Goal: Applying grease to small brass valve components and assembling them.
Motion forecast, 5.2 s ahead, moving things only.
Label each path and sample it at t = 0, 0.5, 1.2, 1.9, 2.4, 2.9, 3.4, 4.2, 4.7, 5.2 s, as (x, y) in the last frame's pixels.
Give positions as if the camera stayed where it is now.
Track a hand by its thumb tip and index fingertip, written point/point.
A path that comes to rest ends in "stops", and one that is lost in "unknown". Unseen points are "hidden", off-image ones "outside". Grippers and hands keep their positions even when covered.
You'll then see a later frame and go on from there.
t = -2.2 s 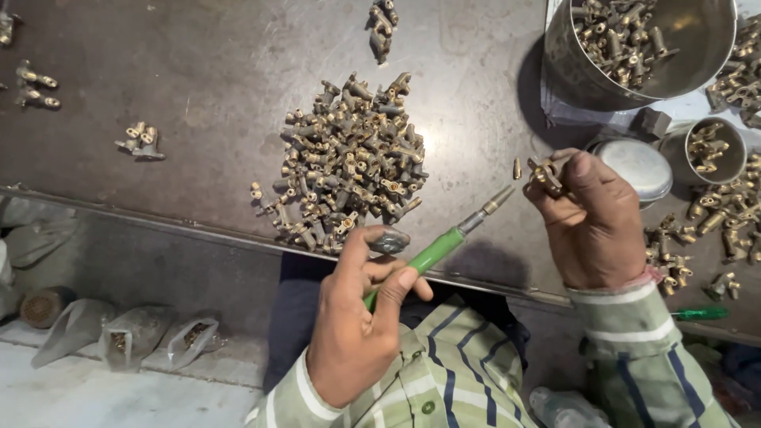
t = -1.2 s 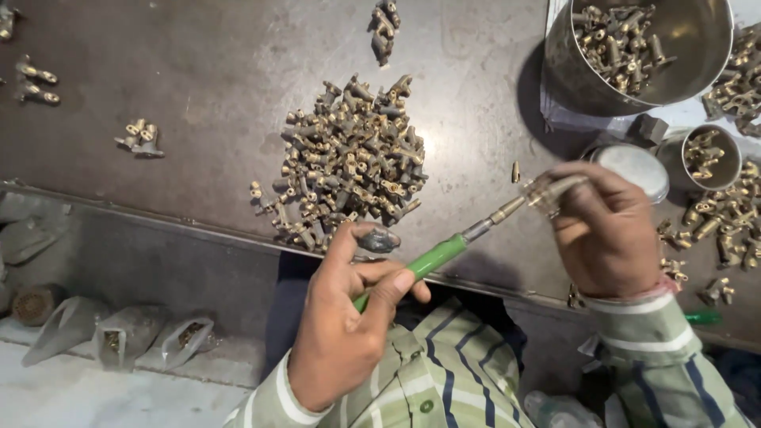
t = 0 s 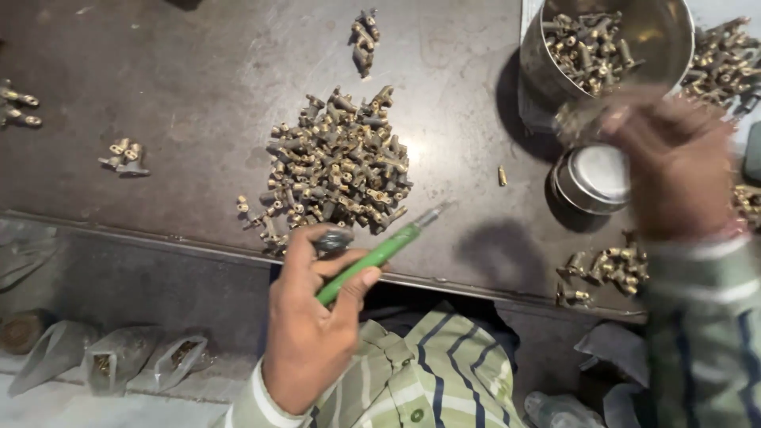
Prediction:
green-handled screwdriver: (380, 254) (321, 270) (320, 272) (367, 265) (334, 316) (369, 281) (503, 282) (515, 309) (517, 306) (509, 292)
small brass valve: (390, 216) (390, 216) (381, 219) (408, 219) (372, 266) (424, 212) hidden hidden hidden hidden
left hand: (372, 270)/(342, 235) (314, 285)/(282, 262) (311, 287)/(282, 266) (360, 292)/(340, 263) (328, 328)/(300, 301) (354, 294)/(335, 259) (384, 288)/(367, 223) (401, 279)/(400, 215) (408, 286)/(407, 226) (403, 279)/(399, 220)
right hand: (608, 117)/(603, 106) (412, 219)/(411, 204) (394, 225)/(400, 214) (426, 237)/(422, 224) (413, 267)/(407, 249) (442, 195)/(426, 182) (467, 239)/(446, 214) (469, 265)/(442, 239) (471, 258)/(443, 234) (475, 239)/(439, 224)

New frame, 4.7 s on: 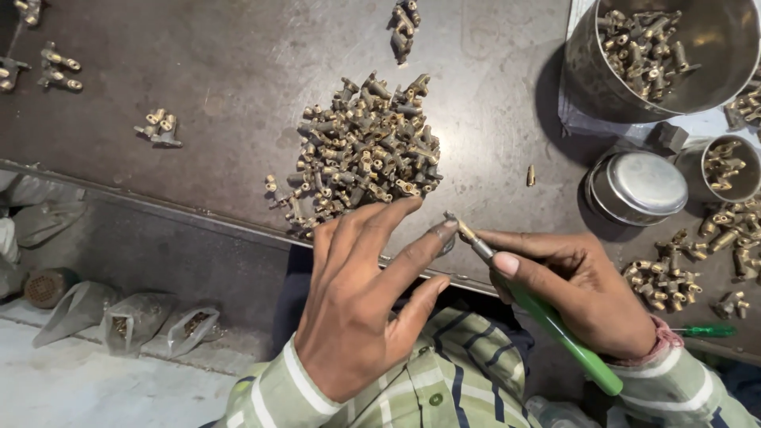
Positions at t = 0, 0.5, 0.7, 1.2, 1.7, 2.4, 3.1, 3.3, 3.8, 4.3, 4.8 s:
green-handled screwdriver: (547, 319) (540, 304) (477, 255) (399, 237) (392, 236) (403, 261) (405, 257) (407, 241) (423, 245) (428, 255) (422, 246)
small brass valve: hidden hidden hidden (495, 182) (467, 200) (475, 219) (489, 214) (471, 212) (487, 199) (496, 200) (492, 208)
left hand: (441, 289)/(447, 228) (436, 281)/(439, 221) (455, 288)/(416, 210) (366, 257)/(351, 229) (350, 258)/(348, 227) (371, 271)/(359, 236) (381, 273)/(362, 236) (363, 274)/(374, 256) (407, 254)/(392, 228) (412, 266)/(401, 235) (399, 270)/(388, 242)
right hand: (503, 265)/(473, 237) (510, 246)/(471, 227) (477, 208)/(461, 199) (524, 163)/(497, 155) (496, 180)/(475, 173) (490, 203)/(472, 181) (513, 204)/(504, 174) (490, 194)/(473, 193) (508, 192)/(490, 176) (528, 184)/(506, 181) (519, 198)/(489, 184)

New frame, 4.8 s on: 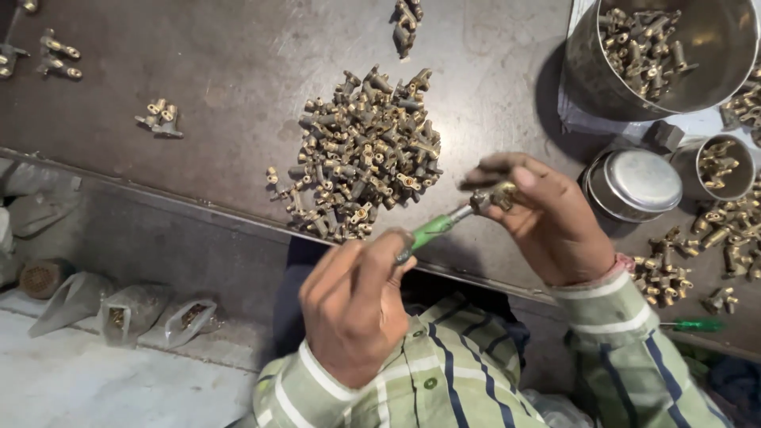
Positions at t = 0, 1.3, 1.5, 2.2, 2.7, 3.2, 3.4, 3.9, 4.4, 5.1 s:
green-handled screwdriver: (426, 233) (347, 227) (348, 225) (406, 244) (335, 292) (422, 246) (455, 258) (545, 306) (560, 312) (456, 237)
small brass valve: (495, 197) (695, 33) stops
small brass valve: hidden (434, 151) (425, 161) (453, 207) (367, 256) (474, 238) hidden hidden hidden hidden
left hand: (403, 256)/(393, 228) (337, 243)/(306, 212) (341, 241)/(312, 214) (390, 257)/(379, 223) (328, 307)/(312, 283) (417, 256)/(389, 213) (455, 259)/(415, 205) (443, 273)/(439, 207) (451, 269)/(463, 204) (453, 271)/(440, 206)
right hand: (521, 187)/(493, 173) (416, 154)/(424, 141) (425, 165)/(432, 149) (471, 209)/(459, 197) (446, 195)/(431, 206) (486, 202)/(463, 194) (465, 229)/(445, 210) (518, 253)/(488, 227) (533, 247)/(492, 237) (483, 191)/(460, 184)

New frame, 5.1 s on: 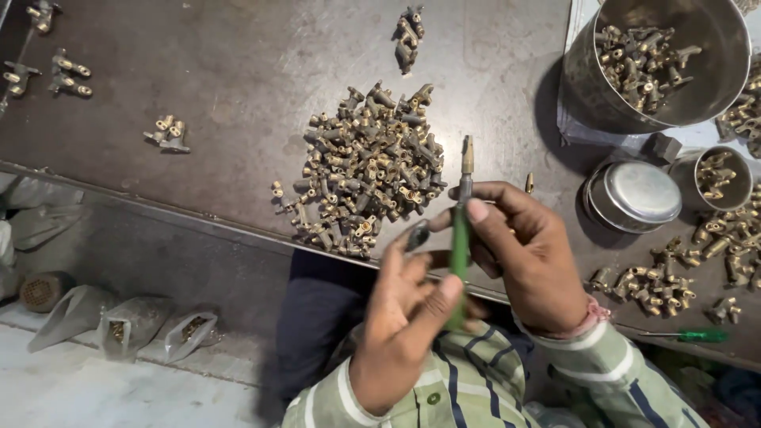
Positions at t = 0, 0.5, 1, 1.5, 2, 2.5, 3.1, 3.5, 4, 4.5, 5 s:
green-handled screwdriver: (459, 252) (444, 241) (419, 250) (433, 269) (446, 259) (434, 252) (429, 260) (430, 261) (419, 254) (395, 254) (369, 256)
small brass valve: hidden (521, 201) (487, 213) (495, 216) (502, 215) (508, 213) (573, 172) (506, 229) (500, 220) hidden hidden
left hand: (457, 286)/(443, 222) (414, 260)/(407, 235) (390, 266)/(391, 236) (411, 279)/(402, 244) (432, 276)/(425, 249) (427, 265)/(417, 233) (422, 273)/(405, 246) (422, 270)/(400, 234) (411, 264)/(384, 228) (393, 264)/(363, 236) (366, 265)/(335, 240)
right hand: (484, 207)/(462, 200) (555, 182)/(524, 174) (513, 208)/(495, 190) (510, 220)/(495, 207) (519, 209)/(502, 208) (516, 203)/(495, 190) (601, 173)/(580, 170) (545, 223)/(551, 219) (520, 221)/(509, 204) (624, 140)/(620, 137) (444, 172)/(426, 151)

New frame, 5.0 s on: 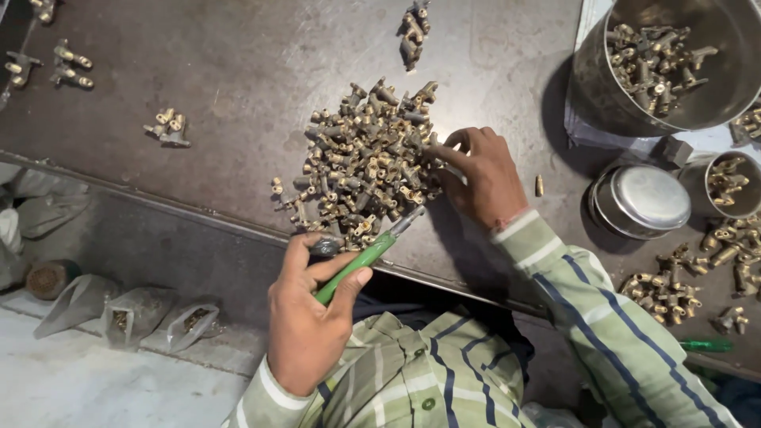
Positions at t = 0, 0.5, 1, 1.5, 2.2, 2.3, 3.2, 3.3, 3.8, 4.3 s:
green-handled screwdriver: (365, 258) (405, 252) (409, 263) (369, 299) (451, 269) (459, 274) (545, 336) (547, 335) (409, 241) (438, 248)
small brass valve: (433, 152) (465, 201) (450, 218) (407, 259) hidden hidden hidden hidden (479, 244) (500, 215)
left hand: (362, 268)/(331, 241) (402, 261)/(378, 237) (392, 269)/(376, 240) (365, 311)/(348, 284) (452, 286)/(412, 227) (460, 290)/(422, 229) (437, 291)/(451, 230) (443, 290)/(460, 228) (405, 264)/(391, 230) (397, 269)/(414, 243)
right hand: (446, 173)/(428, 151) (484, 212)/(478, 201) (456, 250)/(456, 235) (427, 247)/(418, 234) (469, 267)/(457, 249) (474, 261)/(456, 245) (517, 286)/(485, 254) (518, 284)/(486, 251) (470, 218)/(451, 205) (512, 207)/(489, 189)

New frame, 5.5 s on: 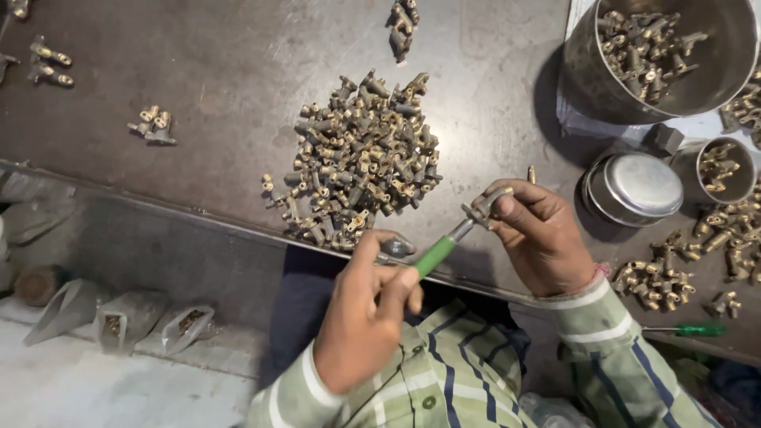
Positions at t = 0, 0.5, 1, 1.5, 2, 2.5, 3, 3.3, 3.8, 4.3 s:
green-handled screwdriver: (430, 259) (429, 256) (413, 253) (440, 260) (410, 267) (395, 248) (359, 250) (434, 241) (409, 278) (378, 290)
small brass valve: (486, 206) (525, 179) (485, 211) (509, 205) (490, 225) (677, 47) (677, 61) stops
small brass valve: hidden hidden hidden hidden hidden hidden (455, 152) (501, 200) (467, 241) (427, 246)
left hand: (406, 270)/(398, 243) (414, 264)/(401, 234) (381, 258)/(389, 239) (420, 272)/(418, 240) (392, 267)/(375, 222) (384, 260)/(362, 226) (348, 260)/(326, 229) (422, 256)/(409, 221) (401, 291)/(390, 255) (374, 299)/(362, 267)
right hand: (507, 204)/(491, 194) (560, 168)/(538, 165) (506, 203)/(488, 193) (536, 203)/(515, 183) (507, 226)/(493, 209) (666, 99)/(670, 84) (463, 149)/(460, 141) (514, 191)/(502, 189) (481, 216)/(453, 217) (428, 248)/(420, 231)

